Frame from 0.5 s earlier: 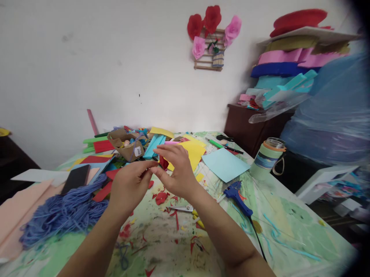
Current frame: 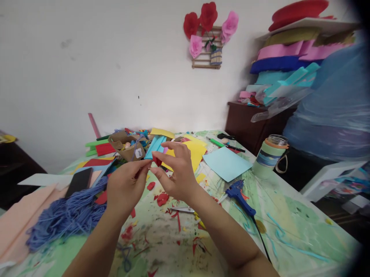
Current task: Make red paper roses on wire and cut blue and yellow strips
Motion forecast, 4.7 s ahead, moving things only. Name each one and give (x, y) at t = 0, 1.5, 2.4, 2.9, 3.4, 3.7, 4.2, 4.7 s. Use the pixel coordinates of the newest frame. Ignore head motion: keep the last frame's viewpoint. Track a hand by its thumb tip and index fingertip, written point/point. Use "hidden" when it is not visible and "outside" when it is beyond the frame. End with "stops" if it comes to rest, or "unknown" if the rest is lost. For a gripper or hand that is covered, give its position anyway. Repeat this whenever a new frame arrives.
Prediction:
red paper rose on wire stem: (157, 160) (151, 156) (109, 145) (192, 125) (201, 122) (198, 124) (206, 123) (206, 121)
red paper petal cutout: (162, 199) (162, 199) (162, 199) (162, 199) (167, 201) (165, 200) (164, 192) (160, 191)
left hand: (147, 166)/(150, 162) (153, 165)/(147, 165) (120, 149)/(120, 157) (159, 198)/(159, 197) (165, 201)/(168, 203) (163, 194)/(169, 192) (161, 187)/(165, 189) (159, 186)/(161, 188)
right hand: (151, 169)/(150, 154) (150, 167)/(152, 156) (131, 195)/(132, 202) (170, 160)/(170, 168) (178, 155)/(176, 162) (175, 157)/(174, 165) (175, 159)/(173, 167) (171, 162)/(172, 173)

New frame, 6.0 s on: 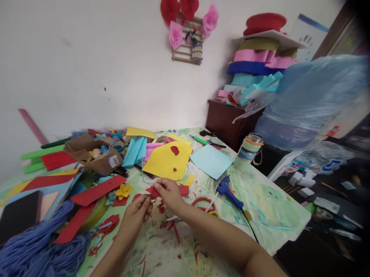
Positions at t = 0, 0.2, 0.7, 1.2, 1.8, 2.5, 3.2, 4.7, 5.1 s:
red paper rose on wire stem: (175, 151) (171, 145) (176, 148) (192, 159) (187, 163) (160, 174) (165, 180) (113, 177) (96, 202)
left hand: (155, 196)/(154, 203) (150, 192)/(150, 195) (150, 198)/(149, 187) (154, 201)/(154, 199) (173, 182)/(174, 185) (144, 188)/(144, 186) (155, 192)/(152, 193) (126, 185)/(126, 184) (103, 210)/(103, 205)
right hand: (153, 184)/(154, 190) (157, 177)/(154, 180) (146, 191)/(146, 197) (186, 155)/(179, 163) (182, 162)/(170, 174) (163, 171)/(170, 177) (167, 173)/(171, 179) (140, 208)/(142, 222) (134, 225)/(134, 234)

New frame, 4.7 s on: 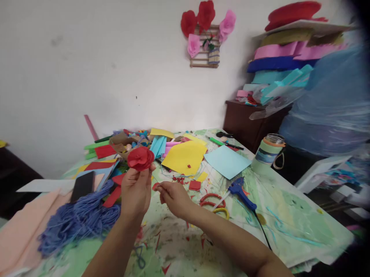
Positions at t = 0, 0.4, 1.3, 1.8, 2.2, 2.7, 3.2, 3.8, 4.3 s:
red paper rose on wire stem: (140, 158) (130, 174) (144, 199) (148, 187) (155, 184) (168, 192) (170, 195) (167, 195) (166, 196)
left hand: (149, 164)/(148, 166) (134, 179)/(133, 178) (147, 197)/(148, 198) (147, 195)/(150, 194) (151, 195)/(156, 193) (160, 202)/(165, 197) (162, 204)/(167, 201) (162, 204)/(166, 201) (162, 203)/(164, 202)
right hand: (158, 189)/(159, 200) (152, 201)/(152, 209) (184, 191)/(183, 197) (175, 206)/(175, 210) (172, 211)/(168, 211) (168, 215)/(168, 217) (170, 219)/(168, 221) (169, 215)/(163, 197) (169, 214)/(166, 193)

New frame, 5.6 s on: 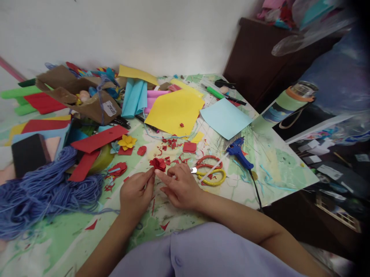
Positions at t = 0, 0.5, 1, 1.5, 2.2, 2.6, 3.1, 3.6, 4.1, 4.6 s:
red paper rose on wire stem: (158, 165) (158, 164) (158, 164) (157, 164) (153, 162) (130, 157) (135, 180) (60, 173) (115, 155) (131, 186)
left hand: (153, 175)/(156, 171) (153, 175)/(155, 170) (152, 175)/(156, 171) (153, 175)/(156, 171) (151, 173)/(153, 169) (140, 167)/(137, 164) (139, 179)/(133, 181) (94, 169)/(91, 168) (123, 163)/(122, 162) (138, 174)/(137, 170)
right hand: (163, 187)/(157, 169) (163, 186)/(158, 167) (163, 187)/(157, 168) (164, 187)/(155, 168) (164, 187)/(157, 168) (161, 189)/(157, 177) (165, 186)/(156, 183) (166, 185)/(162, 186) (167, 182)/(161, 181) (176, 165)/(171, 165)

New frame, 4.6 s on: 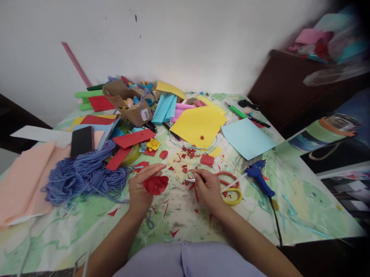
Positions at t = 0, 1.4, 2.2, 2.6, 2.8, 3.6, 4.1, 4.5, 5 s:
red paper rose on wire stem: (156, 185) (127, 155) (129, 164) (144, 174) (150, 177) (156, 173) (153, 156) (165, 148) (174, 147)
left hand: (162, 175)/(162, 171) (136, 156)/(139, 158) (134, 165)/(135, 163) (148, 176)/(148, 175) (153, 179)/(151, 177) (156, 175)/(160, 176) (155, 160)/(156, 154) (169, 151)/(168, 147) (172, 156)/(170, 149)
right hand: (195, 174)/(190, 174) (178, 199)/(172, 199) (183, 197)/(180, 202) (183, 196)/(180, 201) (183, 196)/(180, 202) (183, 198)/(181, 203) (182, 197)/(178, 199) (180, 193)/(178, 191) (179, 194)/(176, 192)

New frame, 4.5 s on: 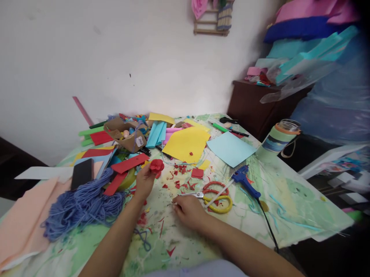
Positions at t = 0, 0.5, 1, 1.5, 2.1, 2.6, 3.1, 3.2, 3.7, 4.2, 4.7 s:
red paper rose on wire stem: (157, 166) (165, 165) (157, 164) (150, 167) (157, 172) (162, 172) (175, 164) (177, 162) (172, 153) (171, 155) (172, 156)
left hand: (160, 168)/(160, 165) (163, 172)/(162, 168) (157, 174)/(156, 178) (152, 173)/(147, 175) (154, 178)/(154, 178) (157, 178)/(161, 176) (170, 169)/(173, 168) (171, 166)/(174, 164) (170, 160)/(167, 158) (170, 161)/(168, 158) (171, 161)/(171, 160)
right hand: (174, 207)/(173, 207) (173, 209)/(171, 207) (173, 209)/(171, 208) (174, 212)/(174, 214) (156, 198)/(164, 188) (160, 178)/(165, 182) (175, 171)/(179, 170) (177, 172)/(182, 168) (170, 175)/(170, 161) (169, 176)/(168, 160) (169, 174)/(165, 162)

